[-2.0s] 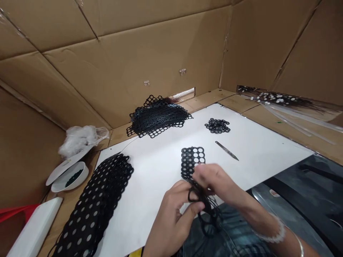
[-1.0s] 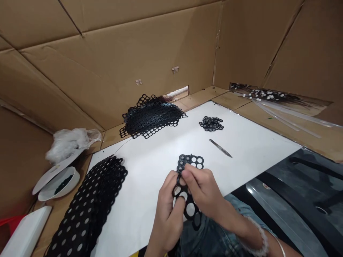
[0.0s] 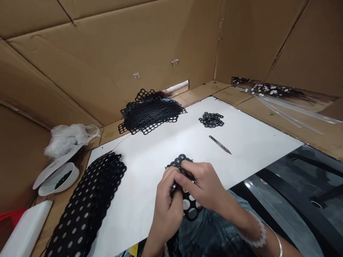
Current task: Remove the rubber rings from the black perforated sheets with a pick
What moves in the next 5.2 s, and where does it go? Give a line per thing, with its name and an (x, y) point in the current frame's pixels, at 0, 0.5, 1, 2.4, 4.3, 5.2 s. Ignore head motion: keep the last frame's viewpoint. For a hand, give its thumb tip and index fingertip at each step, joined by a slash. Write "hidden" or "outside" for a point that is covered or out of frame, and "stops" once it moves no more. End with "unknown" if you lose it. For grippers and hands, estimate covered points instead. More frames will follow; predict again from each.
black rubber lattice sheet with open holes: (187, 193) (187, 194) (179, 195) (182, 189) (175, 193) (172, 195)
handful of black rubber rings: hidden hidden (199, 166) hidden (192, 160) (204, 117)
left hand: (179, 182)/(187, 187) (180, 186)/(177, 189) (168, 179)/(167, 176) (192, 198)/(179, 206) (164, 169)/(162, 177) (161, 169)/(159, 175)
right hand: (171, 177)/(191, 182) (189, 147)/(192, 166) (189, 148)/(190, 164) (171, 185)/(182, 195) (185, 151)/(180, 153) (202, 115)/(204, 111)

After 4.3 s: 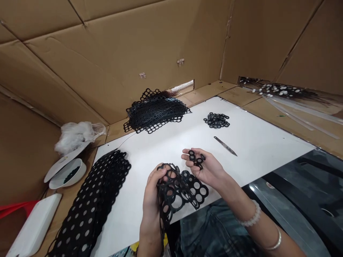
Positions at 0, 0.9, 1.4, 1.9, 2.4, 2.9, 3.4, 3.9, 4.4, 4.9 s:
black rubber lattice sheet with open holes: (180, 191) (177, 193) (175, 195) (192, 203) (209, 199) (197, 192) (186, 192) (179, 200) (179, 199) (183, 203)
handful of black rubber rings: (196, 159) (209, 117) hidden hidden hidden hidden hidden hidden hidden hidden
handful of black rubber rings: hidden hidden hidden hidden hidden hidden hidden hidden (188, 168) (192, 162)
left hand: (169, 167)/(167, 175) (167, 168)/(164, 174) (168, 171)/(165, 177) (175, 202)/(166, 214) (196, 199)/(182, 168) (191, 177)/(190, 183) (180, 177)/(181, 168) (167, 171)/(167, 192) (164, 170)/(164, 192) (173, 172)/(184, 178)
right hand: (189, 150)/(185, 152) (207, 115)/(209, 111) (194, 132)/(188, 131) (180, 158)/(200, 168) (187, 214)/(208, 207) (178, 166)/(188, 163) (176, 168)/(185, 174) (170, 158)/(182, 182) (178, 154)/(181, 172) (164, 173)/(185, 177)

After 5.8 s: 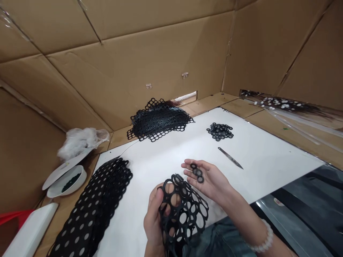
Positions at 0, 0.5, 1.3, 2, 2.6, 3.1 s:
black rubber lattice sheet with open holes: (182, 213) (185, 217) (172, 219) (185, 219) (202, 230) hidden
left hand: (160, 186)/(168, 206) (169, 188)/(175, 189) (149, 190)/(152, 213) (165, 191)/(174, 207) (212, 211)/(197, 216) unknown
right hand: (191, 162)/(190, 161) (174, 181)/(196, 195) (189, 162)/(188, 170) (186, 166)/(186, 196) (183, 193)/(195, 205) (193, 160)/(205, 181)

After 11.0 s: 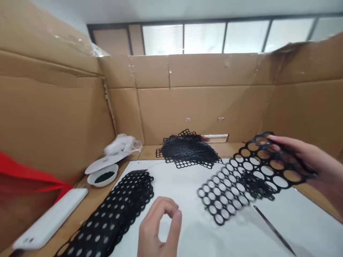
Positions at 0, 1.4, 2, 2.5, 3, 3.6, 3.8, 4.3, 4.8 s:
black perforated sheet filled with rings: (110, 213) hidden (143, 142) (266, 246) (251, 240) (240, 237) (247, 235) (245, 237) (229, 225)
flat metal pick: (273, 230) hidden (274, 221) (272, 206) (265, 215) (240, 226) (249, 237) (267, 206) (262, 217)

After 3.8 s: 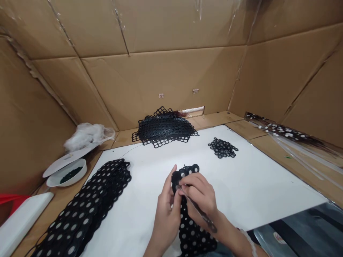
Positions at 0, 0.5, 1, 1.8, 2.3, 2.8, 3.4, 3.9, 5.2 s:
black perforated sheet filled with rings: (193, 213) (194, 210) (185, 201) (188, 209) (185, 206) (187, 204) (187, 203) (193, 206) (194, 206)
flat metal pick: (198, 209) (215, 181) (210, 191) (202, 207) (198, 208) (197, 203) (196, 214) (211, 202) (205, 209)
left hand: (182, 187)/(174, 167) (184, 189)/(168, 168) (172, 186)/(169, 180) (174, 182)/(169, 171) (174, 184)/(170, 173) (178, 185)/(171, 170) (175, 187)/(168, 172) (182, 187)/(184, 195) (185, 191)/(182, 174)
right hand: (186, 190)/(180, 199) (199, 172)/(198, 181) unknown

